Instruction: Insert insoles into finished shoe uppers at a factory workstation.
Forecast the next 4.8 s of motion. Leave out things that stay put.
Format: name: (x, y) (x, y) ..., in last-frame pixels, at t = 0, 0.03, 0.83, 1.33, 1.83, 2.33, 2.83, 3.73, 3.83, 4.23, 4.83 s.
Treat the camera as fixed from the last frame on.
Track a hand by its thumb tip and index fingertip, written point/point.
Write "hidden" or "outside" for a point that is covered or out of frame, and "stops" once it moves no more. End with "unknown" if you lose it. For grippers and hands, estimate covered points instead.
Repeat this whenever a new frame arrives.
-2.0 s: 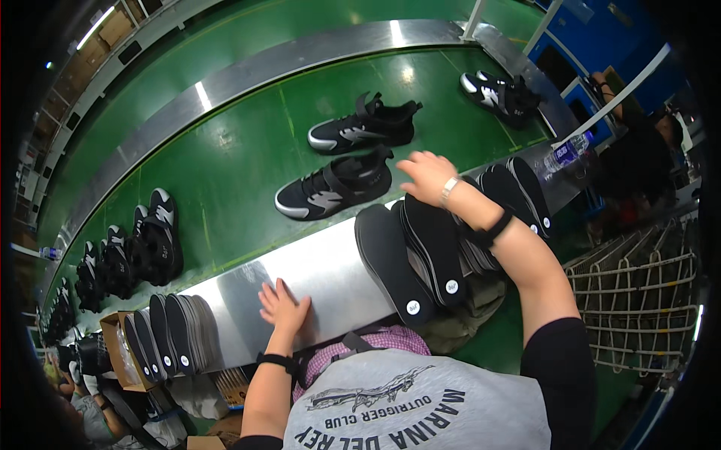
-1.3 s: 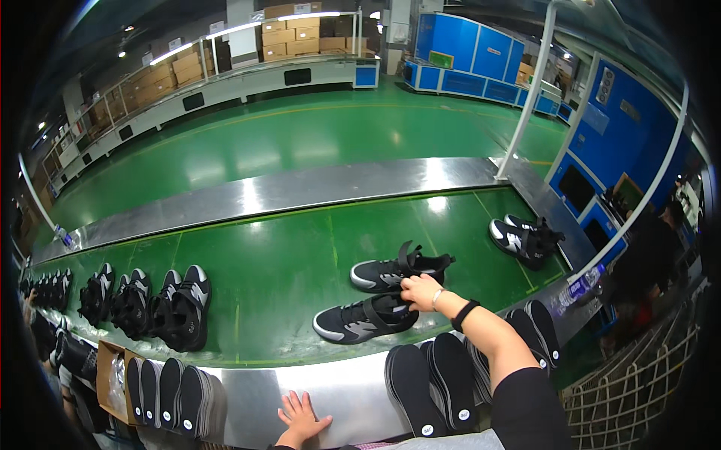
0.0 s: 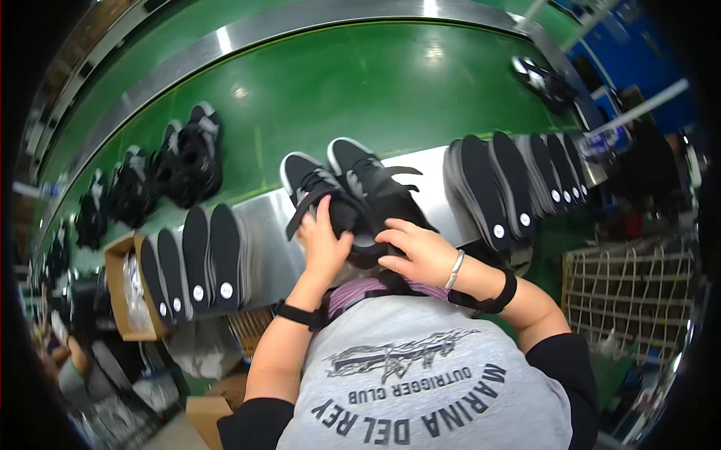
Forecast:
black and silver sneaker: (321, 202) (319, 203) (338, 225) (331, 217) (337, 221) (335, 224) (338, 221) (339, 224) (339, 222) (314, 220) (314, 220)
black insole with round sticker: (482, 191) (482, 191) (455, 159) (346, 223) (343, 236) (344, 233) (344, 250) (322, 270) stops
left hand: (348, 234)/(321, 200) (346, 233)/(323, 201) (326, 193)/(330, 201) (328, 193)/(328, 197) (325, 195)/(324, 193) (325, 198)/(324, 196) (325, 199)/(325, 197) (333, 201)/(337, 204) (333, 200)/(336, 202) (316, 193)/(300, 183) (124, 294)/(117, 303)
right hand: (385, 264)/(383, 242) (391, 256)/(391, 235) (470, 190)/(478, 183) (354, 240)/(365, 233) (372, 244)/(374, 239) (377, 244)/(371, 240) (379, 269)/(377, 243) (347, 212)/(350, 217) (346, 209)/(349, 213) (386, 217)/(388, 218) (424, 213)/(429, 207)

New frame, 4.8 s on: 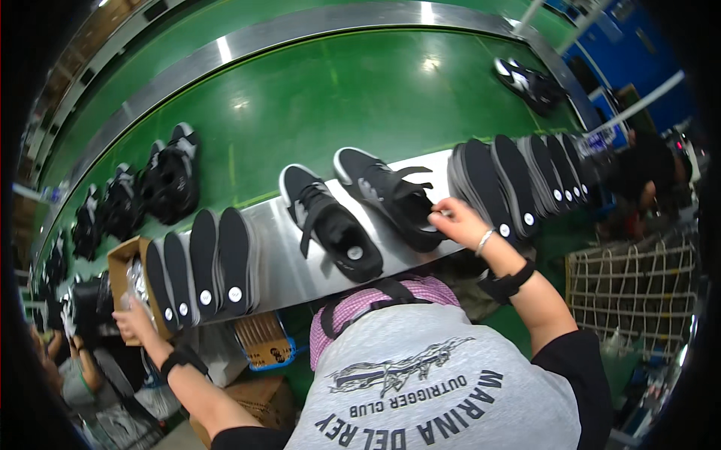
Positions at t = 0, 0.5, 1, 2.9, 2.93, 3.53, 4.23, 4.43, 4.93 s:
black and silver sneaker: (330, 223) (325, 222) (313, 203) stops
black and silver sneaker: (389, 198) (389, 198) (384, 195) (389, 207) (389, 207) (390, 210) (388, 204) (384, 215) (390, 214)
black insole with round sticker: (345, 241) (345, 238) (318, 229) stops
black insole with round sticker: (515, 183) (515, 183) (521, 177) (412, 219) (411, 218) (411, 234) stops
left hand: (131, 291)/(123, 299) (317, 243)/(301, 224) (399, 215)/(389, 171) (392, 184)/(385, 185) unknown
right hand: (435, 216)/(439, 211) (491, 186)/(494, 178) (517, 185)/(529, 179) (432, 245)/(430, 241) (432, 247)/(430, 241) (407, 214)/(405, 215) (427, 241)/(427, 241) (427, 261)/(425, 248) (437, 264)/(430, 257)

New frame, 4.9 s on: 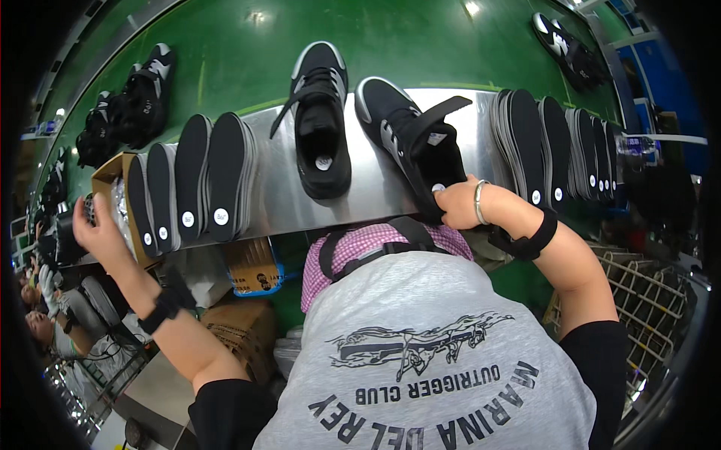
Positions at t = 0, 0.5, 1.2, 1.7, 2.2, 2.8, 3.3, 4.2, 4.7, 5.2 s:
black and silver sneaker: (320, 121) (331, 116) (341, 114) (285, 68) (253, 43) stops
black and silver sneaker: (415, 146) (409, 132) (409, 139) (345, 85) (309, 17) stops
black insole with round sticker: (435, 174) (429, 160) (432, 162) hidden hidden hidden hidden hidden hidden hidden
blue stool with cardboard seat: (254, 267) (254, 267) (254, 267) (254, 267) (254, 267) (254, 267) (247, 263) (322, 294) (294, 297) hidden
left hand: (103, 188)/(94, 190) (351, 178)/(346, 160) (421, 153)/(382, 128) (308, 76)/(308, 48) (370, 149)/(356, 122) (314, 256)/(313, 239) (311, 265)/(310, 256) (361, 272)/(360, 271) (335, 234)/(329, 231) (330, 214)/(323, 217)
right hand: (457, 217)/(450, 205) (441, 200)/(437, 190) (461, 180)/(454, 175) (462, 195)/(451, 188) (443, 185)/(439, 174) (416, 171)/(422, 148) (437, 169)/(443, 139) (431, 162)/(434, 134) (426, 166)/(432, 138) (446, 247)/(448, 248)

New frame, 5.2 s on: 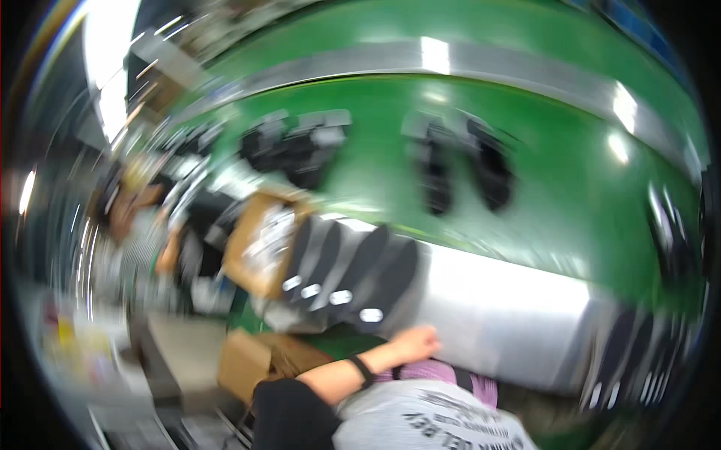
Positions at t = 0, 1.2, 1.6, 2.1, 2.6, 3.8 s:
left hand: (437, 344)/(430, 342) (419, 344)/(412, 329) (445, 332)/(434, 322) (451, 336)/(434, 329) (467, 341)/(468, 315) (469, 333)/(471, 309)
right hand: (508, 394)/(508, 395) (434, 408)/(433, 404) (449, 404)/(449, 401) (470, 408)/(471, 405) (524, 406)/(524, 398) (508, 404)/(509, 397)

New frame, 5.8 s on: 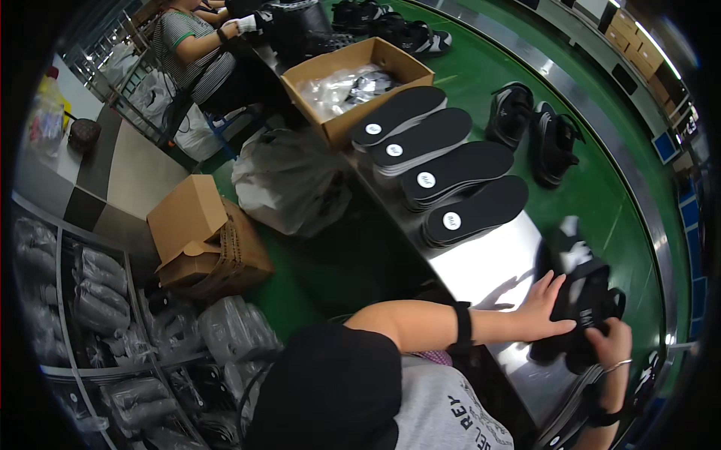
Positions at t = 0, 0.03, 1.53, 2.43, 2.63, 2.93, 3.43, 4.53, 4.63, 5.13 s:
black and silver sneaker: (569, 287) (565, 281) (535, 243) stops
black and silver sneaker: (599, 326) (596, 321) (545, 342) (566, 348) (567, 344) stops
black insole with round sticker: (586, 424) (586, 424) (586, 424) (586, 424) (586, 424) (586, 424) (586, 424) (580, 436) (592, 428) (560, 409)
left hand: (567, 327)/(558, 275) (569, 328)/(556, 274) (585, 314)/(585, 311) (589, 333)/(601, 307) (515, 245)/(519, 210) (475, 231)/(474, 198) (542, 314)/(557, 282) (570, 354)/(597, 309) (576, 340)/(593, 302) (586, 336)/(589, 324)
right hand: (591, 333)/(604, 330) (583, 337)/(596, 333) (582, 336)/(581, 324) (580, 385)/(580, 386) (567, 389)/(566, 392) (563, 383)/(564, 385) (578, 378)/(580, 379) (578, 432)/(582, 441) (590, 427)/(589, 434) (563, 399)/(558, 404)

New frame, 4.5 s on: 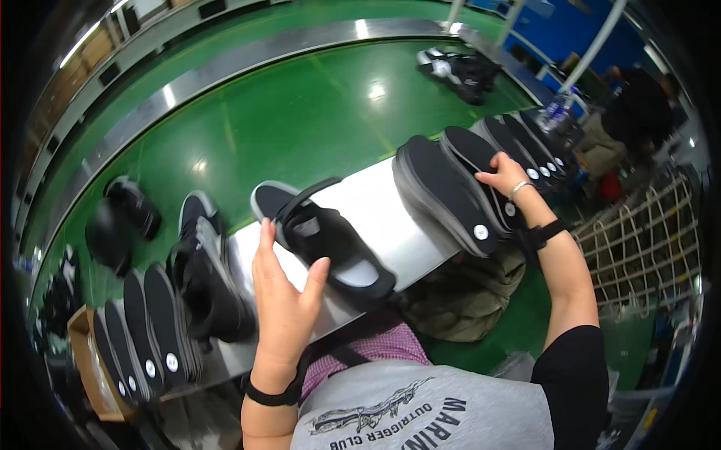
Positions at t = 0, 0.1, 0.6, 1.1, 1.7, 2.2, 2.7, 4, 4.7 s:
black and silver sneaker: (323, 245) (323, 245) (323, 242) (304, 253) (305, 250) (309, 249) (316, 252) (319, 261) (314, 256)
black insole with round sticker: (482, 171) (473, 162) (404, 263) (390, 271) (367, 249) (363, 261) (382, 271) (419, 236) (390, 263)
left hand: (315, 269)/(262, 228) (306, 250)/(265, 220) (308, 229)/(295, 222) (309, 236)/(295, 232) (310, 236)/(295, 234) (313, 237)/(298, 233) (309, 238)/(296, 235) (333, 249)/(277, 217) (313, 242)/(300, 235)
right hand: (475, 178)/(491, 166) (469, 168)/(481, 163) (385, 270)/(397, 267) (368, 270)/(373, 255) (388, 256)/(389, 249) (357, 259)/(368, 252) (377, 273)/(389, 269) (428, 253)/(438, 260) (394, 271)/(389, 246)

